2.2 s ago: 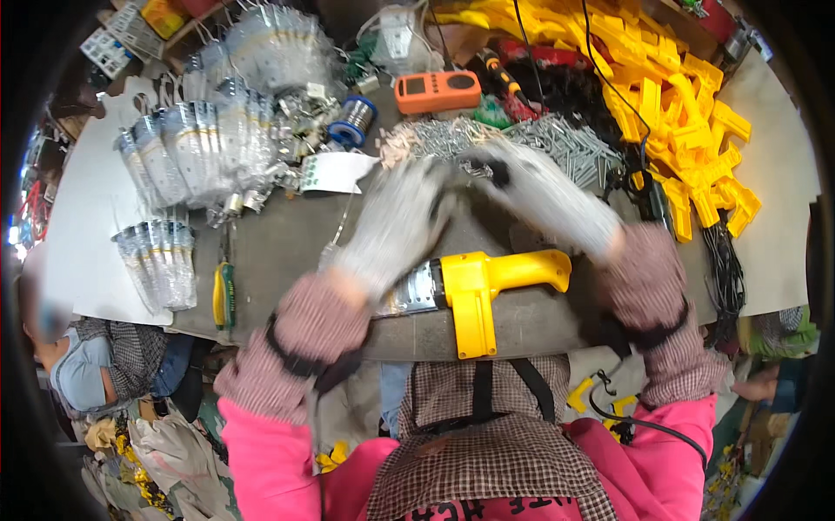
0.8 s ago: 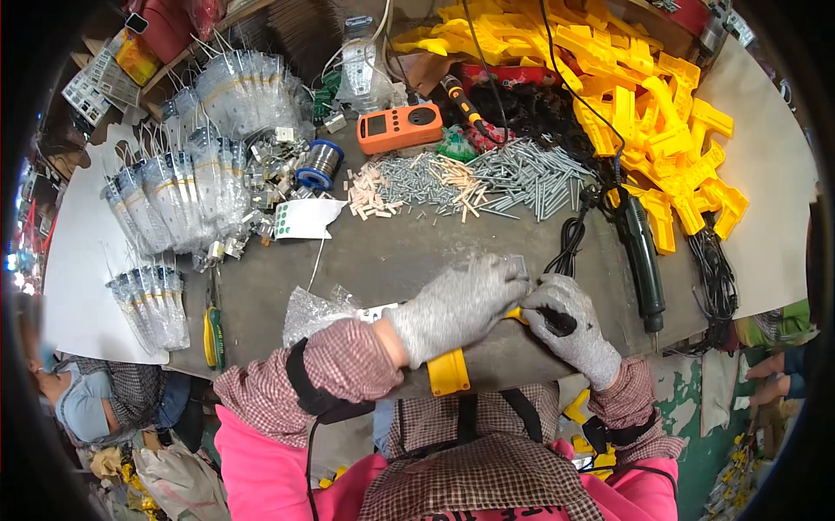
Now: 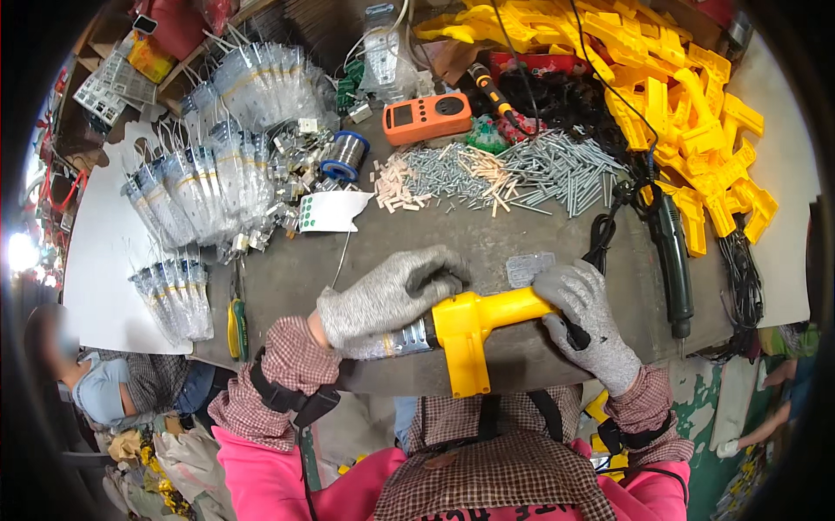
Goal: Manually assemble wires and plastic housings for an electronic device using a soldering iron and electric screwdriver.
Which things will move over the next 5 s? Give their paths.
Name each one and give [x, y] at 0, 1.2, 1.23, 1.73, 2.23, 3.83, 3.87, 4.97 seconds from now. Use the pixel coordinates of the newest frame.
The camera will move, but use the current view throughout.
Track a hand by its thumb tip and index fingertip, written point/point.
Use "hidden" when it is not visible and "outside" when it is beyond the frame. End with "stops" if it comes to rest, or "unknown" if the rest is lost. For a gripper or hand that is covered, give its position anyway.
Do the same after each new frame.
yellow-handled heating tool: [457, 320] [451, 323] [451, 323] [451, 323] [460, 357] [444, 310] [443, 310] [445, 318]
dark green electric screwdriver: [671, 260] [671, 260] [671, 260] [671, 260] [671, 260] [661, 307] [657, 311] [644, 281]
left hand: [455, 289]/[465, 271] [508, 223]/[520, 207] [502, 228]/[516, 210] [481, 280]/[497, 250] [472, 315]/[504, 287] [519, 322]/[537, 278] [517, 323]/[536, 280] [513, 334]/[527, 286]
right hand: [545, 320]/[539, 292] [606, 216]/[599, 195] [616, 241]/[608, 220] [527, 351]/[509, 327] [509, 346]/[491, 316] [642, 377]/[595, 285] [640, 378]/[591, 286] [638, 301]/[600, 264]

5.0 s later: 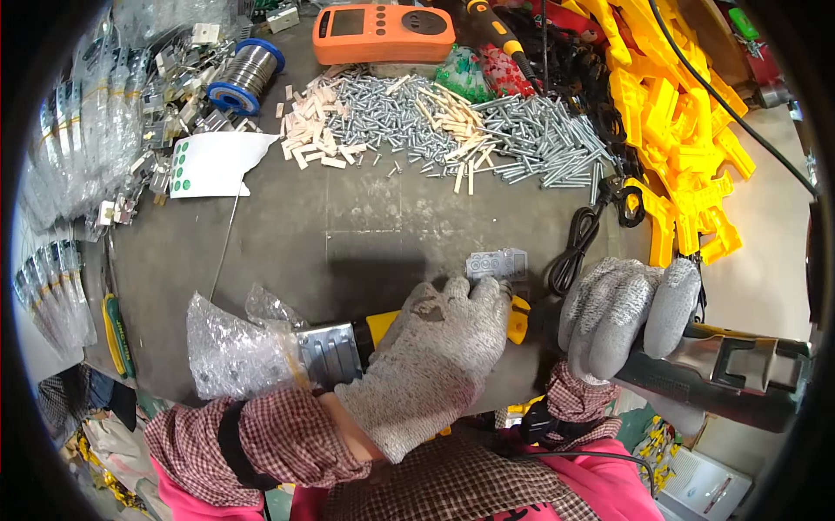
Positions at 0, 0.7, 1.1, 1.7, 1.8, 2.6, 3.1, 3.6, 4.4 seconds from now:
yellow-handled heating tool: [380, 331] [396, 293] [409, 299] [394, 295] [397, 297] [406, 341] [388, 336] [396, 345] [387, 331]
dark green electric screwdriver: [685, 367] outside outside [596, 490] [598, 501] [590, 284] [574, 293] [577, 303] [602, 318]
left hand: [468, 350]/[490, 291] [505, 322]/[501, 285] [516, 325]/[506, 292] [496, 319]/[495, 288] [498, 326]/[496, 292] [420, 369]/[406, 289] [341, 381]/[339, 308] [358, 393]/[324, 369] [343, 384]/[320, 357]
right hand: [686, 404]/[656, 347] outside outside outside outside [669, 319]/[666, 253] [658, 294]/[645, 258] [664, 293]/[643, 264] [680, 330]/[677, 277]

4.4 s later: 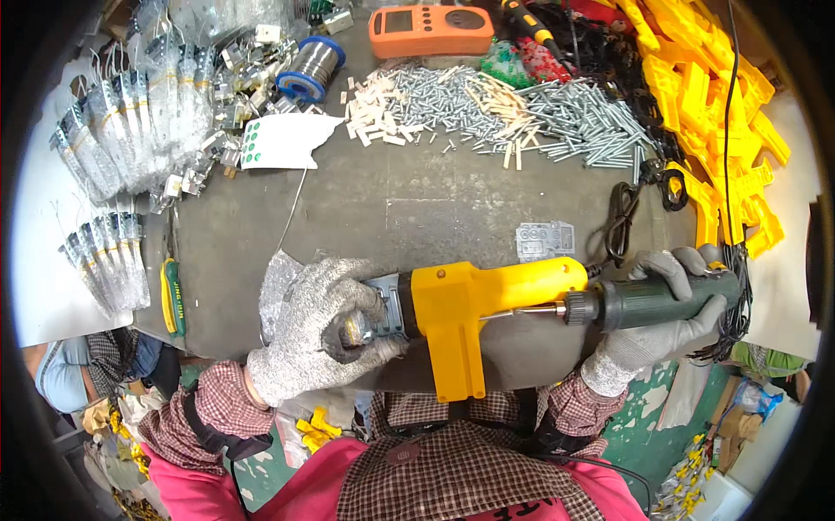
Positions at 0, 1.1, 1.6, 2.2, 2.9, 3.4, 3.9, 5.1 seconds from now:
yellow-handled heating tool: [441, 297] [438, 300] [437, 298] [439, 297] [413, 300] [412, 291] [432, 377] outside
dark green electric screwdriver: [650, 301] [628, 306] [629, 307] [630, 306] [615, 325] [654, 330] [444, 255] [701, 275]
white sheet of green stickers: [287, 141] [287, 141] [287, 141] [287, 141] [287, 141] [287, 141] [287, 141] [410, 225]
left hand: [394, 347]/[374, 316] [401, 351]/[376, 320] [405, 355]/[388, 322] [408, 356]/[390, 325] [447, 315]/[457, 248] [452, 307]/[461, 237] [442, 342]/[454, 269] [384, 286]/[381, 248]
right hand: [724, 306]/[718, 250] [710, 304]/[688, 277] [712, 310]/[694, 270] [715, 311]/[694, 261] [505, 328]/[495, 198] [516, 359]/[493, 309] [406, 325]/[397, 215] [646, 275]/[667, 234]

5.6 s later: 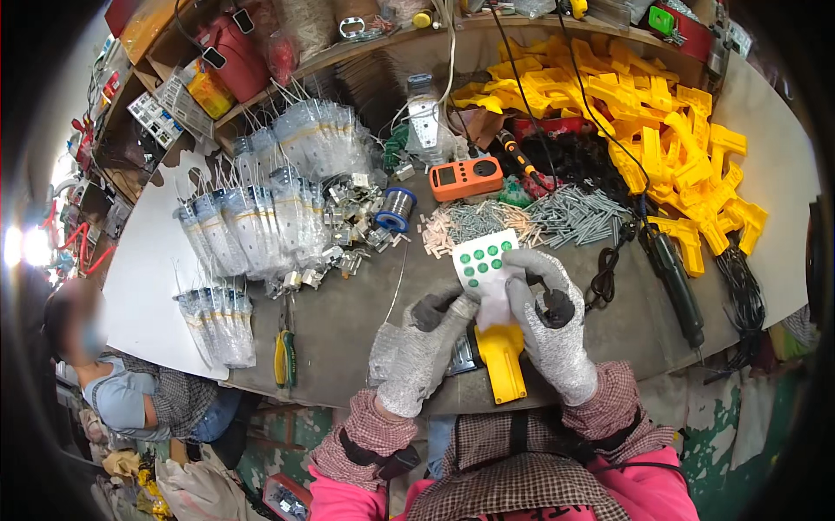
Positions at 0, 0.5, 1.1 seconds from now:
white sheet of green stickers: [488, 271] [454, 277] hidden
left hand: [473, 302]/[477, 289] [460, 321]/[452, 301] [430, 365]/[421, 316]
right hand: [509, 292]/[502, 258] [474, 314]/[468, 291] [543, 349]/[546, 333]

